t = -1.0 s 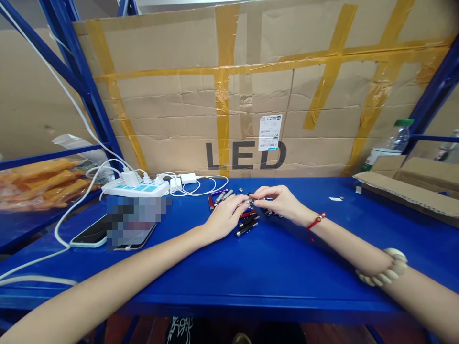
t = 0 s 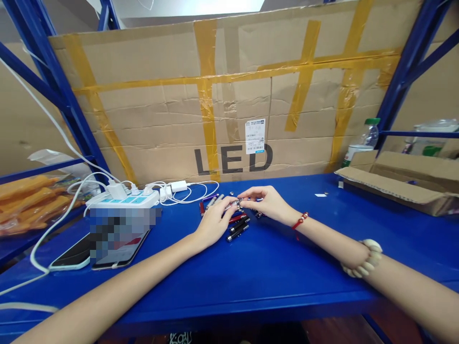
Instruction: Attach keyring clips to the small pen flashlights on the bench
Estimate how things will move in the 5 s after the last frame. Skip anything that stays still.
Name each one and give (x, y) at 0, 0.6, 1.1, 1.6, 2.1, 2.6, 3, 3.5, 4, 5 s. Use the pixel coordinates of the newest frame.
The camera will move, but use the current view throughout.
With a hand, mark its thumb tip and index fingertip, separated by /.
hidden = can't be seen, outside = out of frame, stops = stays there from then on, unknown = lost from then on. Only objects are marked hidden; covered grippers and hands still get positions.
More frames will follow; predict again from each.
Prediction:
small metallic pen flashlight: (235, 204) (238, 211) (237, 215) (234, 210) (230, 207) stops
silver keyring clip: (239, 203) (242, 211) (242, 215) (239, 210) hidden hidden hidden hidden hidden hidden
left hand: (236, 205)/(241, 203) (239, 212)/(245, 215) (239, 217)/(239, 219) (236, 211)/(237, 215) (235, 207)/(234, 206) stops
right hand: (239, 204)/(237, 199) (244, 215)/(247, 213) (243, 220)/(251, 218) (237, 211)/(247, 214) (246, 191)/(252, 196) (249, 197)/(250, 202) (249, 202)/(248, 203) (251, 205)/(247, 204) (250, 205)/(247, 206) (246, 205)/(245, 205)

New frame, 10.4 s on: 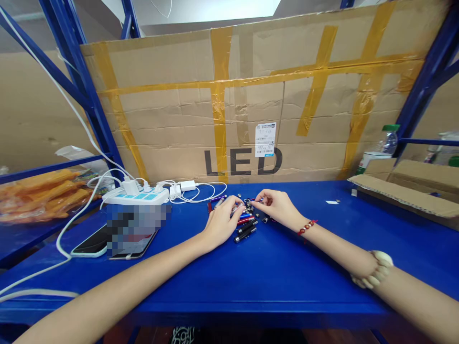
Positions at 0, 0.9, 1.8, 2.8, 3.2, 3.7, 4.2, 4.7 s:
small metallic pen flashlight: (237, 207) (240, 205) (241, 203) (241, 204) (245, 211) (243, 213) (242, 211) (240, 209)
silver keyring clip: (252, 202) (250, 200) (246, 200) (246, 202) (250, 211) (248, 213) (247, 211) (246, 209)
left hand: (243, 206)/(244, 207) (244, 205)/(248, 207) (243, 204)/(247, 205) (244, 205)/(250, 204) (247, 213)/(250, 216) (246, 214)/(248, 216) (244, 211)/(245, 212) (244, 210)/(247, 210)
right hand: (252, 203)/(258, 205) (250, 198)/(252, 199) (247, 201)/(246, 200) (249, 206)/(246, 203) (252, 211)/(255, 216) (248, 214)/(257, 218) (247, 211)/(253, 215) (247, 211)/(249, 211)

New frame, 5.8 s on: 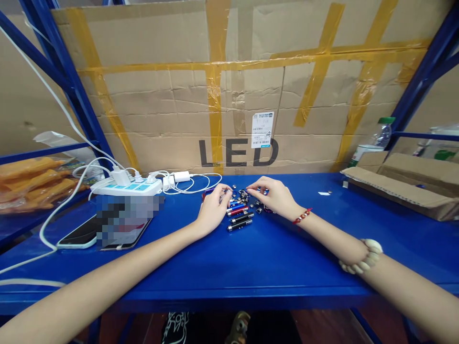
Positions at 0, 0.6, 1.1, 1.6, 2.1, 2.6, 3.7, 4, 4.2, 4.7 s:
right hand: (250, 189)/(248, 191) (247, 201)/(242, 201) (247, 196)/(246, 196) (245, 198)/(239, 197) (245, 203)/(243, 200) (246, 202)/(243, 200) (241, 195)/(238, 197) (245, 193)/(238, 185) (250, 188)/(245, 185) (233, 182)/(232, 186)

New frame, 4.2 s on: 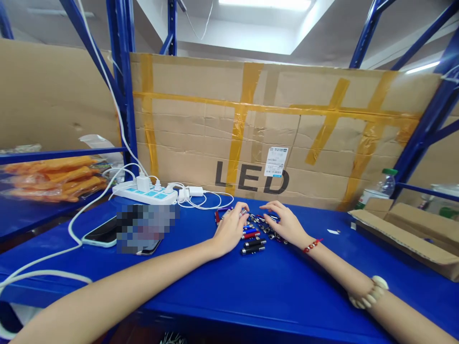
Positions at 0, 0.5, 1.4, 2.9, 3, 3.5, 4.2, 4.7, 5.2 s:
small metallic pen flashlight: (243, 212) (244, 213) (247, 215) (256, 220) (257, 221) hidden hidden (255, 222) (257, 223)
left hand: (247, 214)/(249, 212) (245, 216)/(249, 213) (251, 217)/(252, 215) (257, 222)/(262, 221) (258, 222)/(263, 222) (261, 227)/(264, 227) (261, 229)/(263, 227) (259, 225)/(260, 225) (258, 226)/(265, 222)
right hand: (265, 215)/(260, 210) (246, 205)/(244, 208) (263, 218)/(259, 212) (268, 215)/(264, 213) (269, 215)/(265, 214) (269, 216)/(266, 215) (266, 219)/(262, 219) (266, 220)/(262, 220) (265, 223)/(262, 226)

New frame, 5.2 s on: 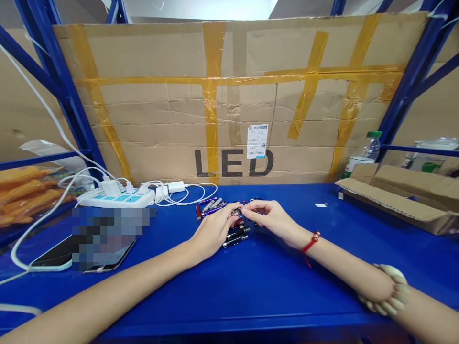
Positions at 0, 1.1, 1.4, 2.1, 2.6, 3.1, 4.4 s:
small metallic pen flashlight: (235, 212) (240, 225) (239, 223) (235, 217) (239, 218) (238, 213) (241, 224)
silver keyring clip: (240, 210) (246, 225) (244, 223) (241, 219) (243, 218) (242, 213) (245, 224)
left hand: (236, 215)/(244, 209) (239, 226)/(239, 231) (239, 224)/(238, 229) (240, 219)/(243, 218) (240, 220)/(247, 216) (236, 216)/(245, 211) (241, 225)/(246, 229)
right hand: (242, 211)/(241, 215) (245, 226)/(251, 231) (242, 226)/(254, 230) (241, 219)/(247, 222) (242, 216)/(251, 218) (245, 216)/(240, 210) (246, 225)/(251, 230)

